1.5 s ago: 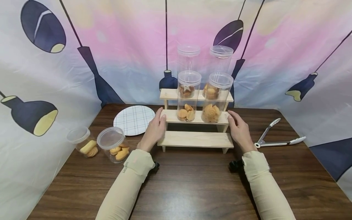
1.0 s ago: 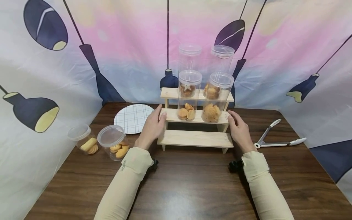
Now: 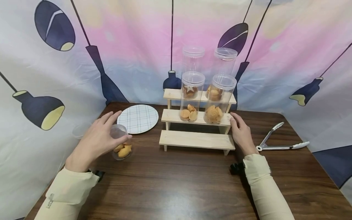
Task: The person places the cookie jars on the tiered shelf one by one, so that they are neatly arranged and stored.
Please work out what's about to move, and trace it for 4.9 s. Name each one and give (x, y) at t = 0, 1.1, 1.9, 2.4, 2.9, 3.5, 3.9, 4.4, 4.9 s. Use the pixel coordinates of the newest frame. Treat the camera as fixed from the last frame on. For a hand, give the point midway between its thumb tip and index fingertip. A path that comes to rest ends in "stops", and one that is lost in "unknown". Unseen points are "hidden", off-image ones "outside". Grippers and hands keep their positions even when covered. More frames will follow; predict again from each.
short clear jar of round cookies: (119, 143) (120, 143) (124, 139) (152, 127) (183, 132) (187, 132) stops
left hand: (121, 124) (119, 135) (123, 131) (152, 121) (186, 127) (192, 129) stops

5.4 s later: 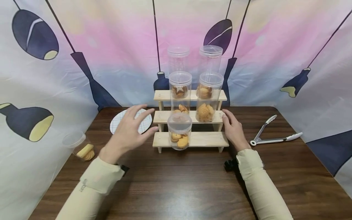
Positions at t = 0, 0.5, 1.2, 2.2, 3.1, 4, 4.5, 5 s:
small clear jar of long and swirl cookies: (79, 147) (79, 147) (79, 147) (82, 148) (98, 148) (141, 152) (176, 157) (209, 145)
left hand: (151, 119) (99, 121) (82, 134) (80, 137) (95, 139) (140, 144) (177, 152) (211, 146)

